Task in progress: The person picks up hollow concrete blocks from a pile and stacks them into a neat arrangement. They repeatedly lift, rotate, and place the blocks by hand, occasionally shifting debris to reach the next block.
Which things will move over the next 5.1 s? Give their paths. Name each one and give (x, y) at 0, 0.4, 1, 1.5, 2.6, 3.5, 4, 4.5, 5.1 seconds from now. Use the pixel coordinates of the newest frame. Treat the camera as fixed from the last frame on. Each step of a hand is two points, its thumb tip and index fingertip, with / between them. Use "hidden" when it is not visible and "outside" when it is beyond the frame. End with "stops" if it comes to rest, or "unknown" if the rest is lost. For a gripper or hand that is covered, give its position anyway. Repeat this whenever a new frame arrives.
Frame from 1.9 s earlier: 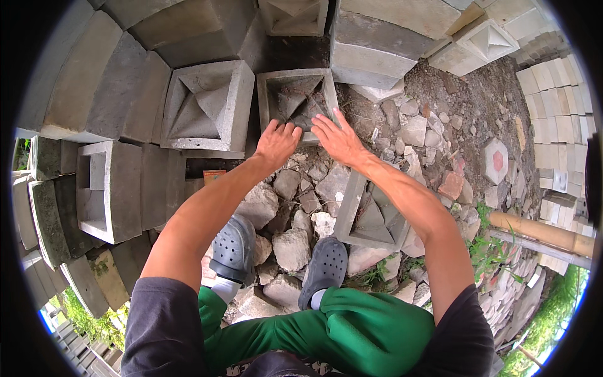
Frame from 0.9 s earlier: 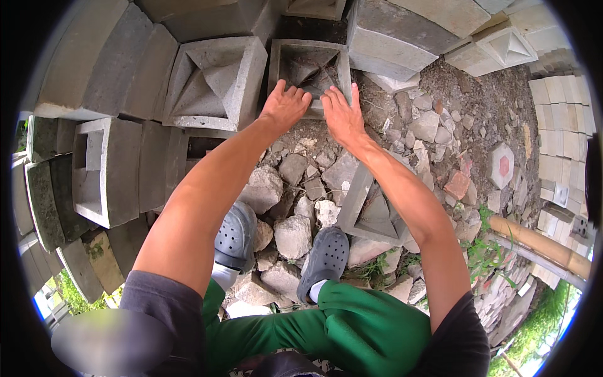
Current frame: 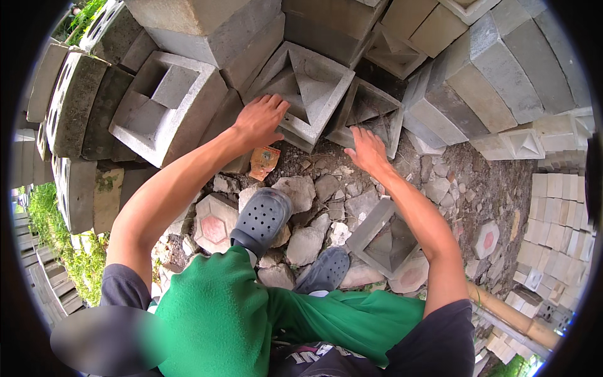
light gray square concrete block: (301, 90) (304, 90) (291, 117) (289, 120) (304, 123) stops
left hand: (279, 136)/(285, 105) (291, 133)/(294, 115) (287, 165)/(287, 150) (283, 167)/(287, 151) (344, 150)/(345, 125) (383, 103)/(376, 94) (380, 105)/(376, 97) (360, 95)/(373, 93) (369, 107)/(373, 97)
right hand: (349, 151)/(355, 133) (354, 146)/(361, 135) (347, 141)/(362, 136) (367, 91)/(377, 107) (349, 124)/(367, 113) (346, 132)/(360, 121) (348, 147)/(357, 138) (347, 150)/(355, 142) (352, 151)/(358, 140)

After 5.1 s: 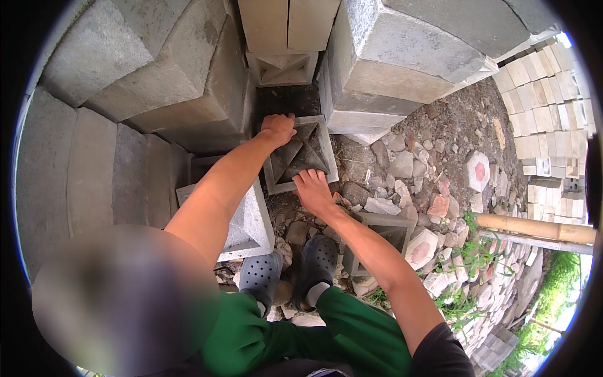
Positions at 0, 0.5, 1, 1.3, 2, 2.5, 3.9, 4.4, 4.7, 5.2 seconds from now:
dark gray square concrete block: (300, 153) (295, 151) (295, 148) (298, 150) (295, 131) (292, 129) (290, 115) (293, 107) (296, 104) (300, 106)
left hand: (289, 134)/(288, 120) (277, 128)/(286, 118) (274, 121)/(283, 115) (276, 120)/(283, 116) (279, 102)/(283, 101) (279, 99)/(280, 100) (279, 85)/(281, 85) (279, 82)/(278, 84) (286, 83)/(287, 83) (290, 90)/(292, 86)
right hand: (296, 189)/(296, 177) (304, 187)/(297, 179) (299, 187)/(292, 181) (301, 186)/(297, 182) (294, 165)/(291, 160) (289, 162)/(287, 152) (286, 147)/(283, 142) (287, 143)/(283, 136) (294, 140)/(285, 133) (290, 142)/(285, 130)

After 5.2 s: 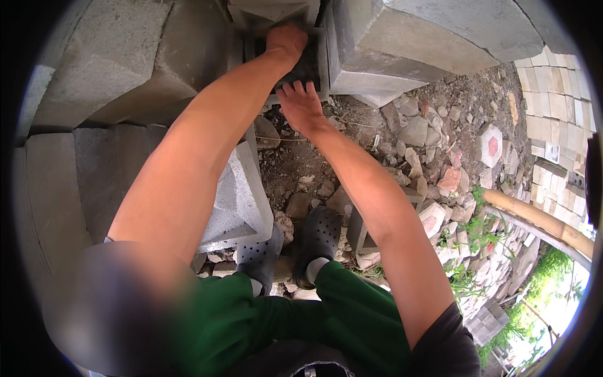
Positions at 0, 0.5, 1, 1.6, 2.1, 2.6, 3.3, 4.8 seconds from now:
dark gray square concrete block: (300, 66) (280, 69) stops
light gray square concrete block: (234, 200) (234, 200) (218, 206) (217, 198) (247, 192) (295, 151) (282, 105) (282, 50)
left hand: (287, 47)/(289, 43) (292, 109)/(289, 101) (249, 130)/(239, 110) (228, 211)/(203, 180) (250, 242)/(258, 222) (275, 204)/(287, 184) (256, 158)/(272, 140) (260, 130)/(261, 121)
right hand: (288, 106)/(283, 93) (300, 167)/(304, 161) (239, 219)/(266, 173) (250, 216)/(266, 165) (291, 211)/(297, 159) (337, 178)/(344, 138) (317, 130)/(333, 100) (306, 103)/(317, 124)

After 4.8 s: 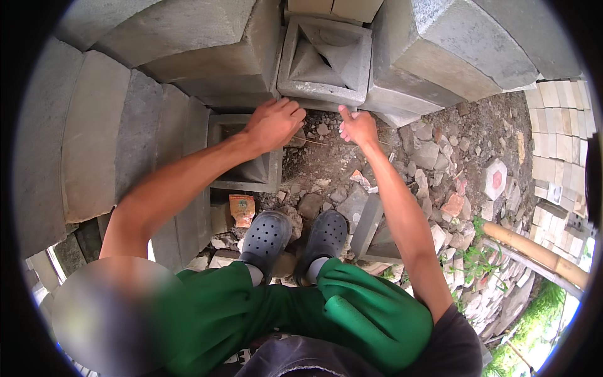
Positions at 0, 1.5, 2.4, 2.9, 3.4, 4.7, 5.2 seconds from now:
gray concrete block with debris inside: (380, 229) (397, 229) (391, 215) (331, 158) (331, 127) (326, 82) (328, 44)
left hand: (291, 123)/(294, 115) (376, 219)/(361, 191) (363, 226)/(351, 213) (289, 167)/(283, 136) (281, 141)/(273, 105) (304, 138)/(316, 117) (308, 95)/(321, 73)
right hand: (334, 108)/(340, 130) (416, 206)/(427, 203) (403, 232)/(410, 225) (359, 164)/(368, 151) (356, 143)/(371, 126) (356, 99)/(375, 90) (350, 99)/(367, 121)

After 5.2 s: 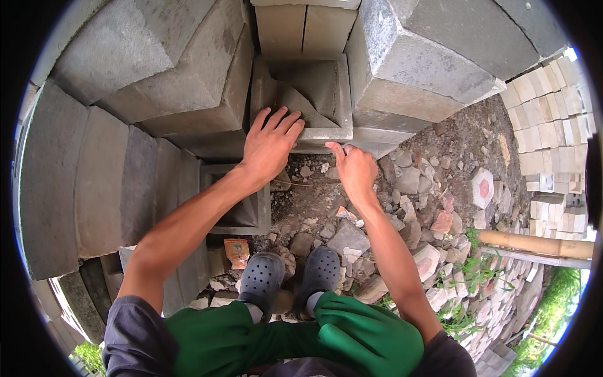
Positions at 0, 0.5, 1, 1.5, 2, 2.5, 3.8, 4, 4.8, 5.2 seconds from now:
gray concrete block with debris inside: (301, 97) (302, 90) (298, 93) (298, 83) stops
speckled gray square concrete block: (537, 21) (537, 21) (537, 21) (537, 21) (537, 21) outside (546, 150) (314, 204) (316, 155) (301, 144)
left hand: (290, 144)/(300, 123) (282, 125)/(299, 101) (273, 131)/(299, 109) (239, 195)/(239, 181) (359, 148)/(340, 155) unknown
right hand: (328, 144)/(346, 162) (334, 132)/(350, 146) (334, 131)/(350, 140) (250, 206)/(278, 184) (341, 152)/(345, 166) unknown

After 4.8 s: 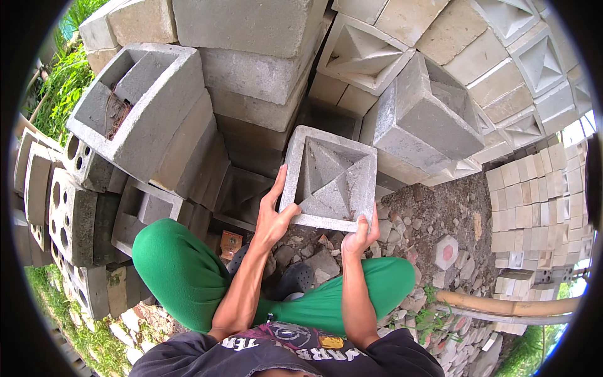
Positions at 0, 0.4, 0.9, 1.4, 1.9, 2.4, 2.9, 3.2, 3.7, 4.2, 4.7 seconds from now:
speckled gray square concrete block: (330, 179) (322, 172) (323, 155) (331, 126) (333, 118) (357, 125) stops
rough gray square concrete block: (429, 113) (429, 113) (429, 113) (429, 113) (429, 113) (429, 113) (434, 104) (437, 103) (420, 117) (343, 133) (335, 143)
left hand: (295, 210)/(285, 167) (285, 189)/(281, 155) (245, 167)/(244, 157) (252, 149)/(259, 145) (256, 142)/(255, 150) (371, 117)/(351, 103) (431, 93)/(397, 71) (427, 94)/(402, 71) (391, 140)/(377, 91) (297, 161)/(281, 119) (296, 159)/(287, 128)
right hand: (361, 217)/(370, 197) (348, 204)/(361, 188) (362, 192)/(368, 178) (378, 175)/(388, 171) (377, 164)/(388, 168) (471, 150)/(466, 152) (482, 123)/(467, 124) (472, 128)/(466, 123) (461, 176)/(456, 156) (396, 188)/(405, 160) (378, 183)/(384, 162)

